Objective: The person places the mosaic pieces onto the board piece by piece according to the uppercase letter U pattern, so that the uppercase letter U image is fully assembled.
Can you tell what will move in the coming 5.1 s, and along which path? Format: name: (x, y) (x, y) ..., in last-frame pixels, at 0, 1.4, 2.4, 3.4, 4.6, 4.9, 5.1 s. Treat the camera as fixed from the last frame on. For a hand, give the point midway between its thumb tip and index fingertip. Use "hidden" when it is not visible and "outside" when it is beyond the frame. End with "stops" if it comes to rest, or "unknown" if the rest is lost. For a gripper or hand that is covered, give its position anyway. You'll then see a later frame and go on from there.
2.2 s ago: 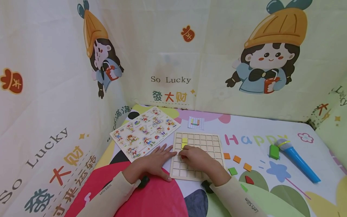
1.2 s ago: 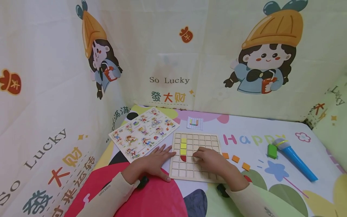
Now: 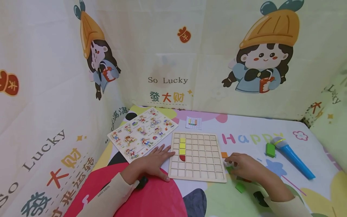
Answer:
green square mosaic piece: (230, 170) (231, 168) (218, 160) (205, 159) (194, 158) stops
right hand: (229, 169) (231, 173) (218, 164) (205, 162) (192, 162) stops

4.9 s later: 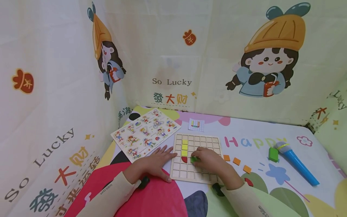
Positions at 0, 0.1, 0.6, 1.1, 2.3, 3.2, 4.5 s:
right hand: (192, 163) (192, 163) (190, 163) (190, 164) (190, 164) (206, 167) (235, 182)

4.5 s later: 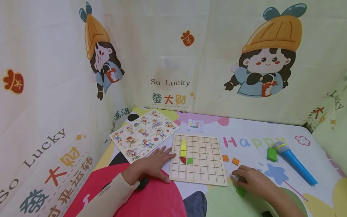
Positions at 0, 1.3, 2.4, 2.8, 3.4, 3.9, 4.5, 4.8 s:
green square mosaic piece: (241, 191) (237, 187) (234, 180) (229, 174) (224, 171) (219, 169) (212, 166) (208, 164)
right hand: (234, 182) (238, 190) (234, 183) (230, 178) (225, 175) (220, 173) (213, 170) (209, 169)

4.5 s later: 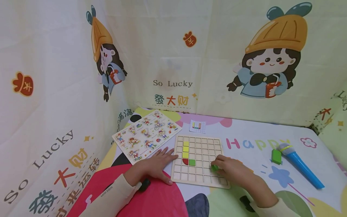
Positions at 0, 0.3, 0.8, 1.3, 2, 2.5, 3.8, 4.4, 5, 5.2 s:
green square mosaic piece: (215, 168) (211, 166) (205, 163) (201, 162) stops
right hand: (215, 172) (211, 171) (204, 167) (201, 166) (198, 166) (198, 166) (218, 166) (233, 168) (244, 177) (247, 180)

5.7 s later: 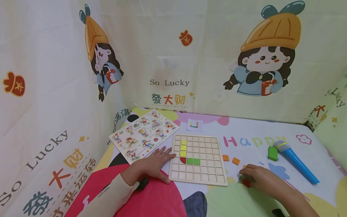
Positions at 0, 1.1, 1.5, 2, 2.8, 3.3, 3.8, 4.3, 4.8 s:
red quarter-circle mosaic piece: (246, 182) (243, 178) (242, 177) (241, 177) (235, 167) (229, 162) (220, 160) (214, 160) (209, 160)
right hand: (246, 182) (241, 185) (241, 183) (239, 183) (234, 171) (227, 167) (218, 165) (211, 164) (206, 164)

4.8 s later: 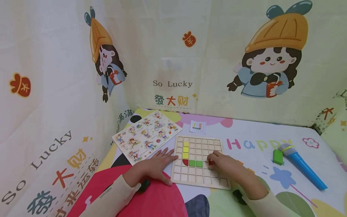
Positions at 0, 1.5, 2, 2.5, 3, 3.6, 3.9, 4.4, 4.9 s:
right hand: (209, 167) (204, 168) (205, 167) (207, 166) (223, 167) (238, 169) (242, 170) (245, 171) (251, 176)

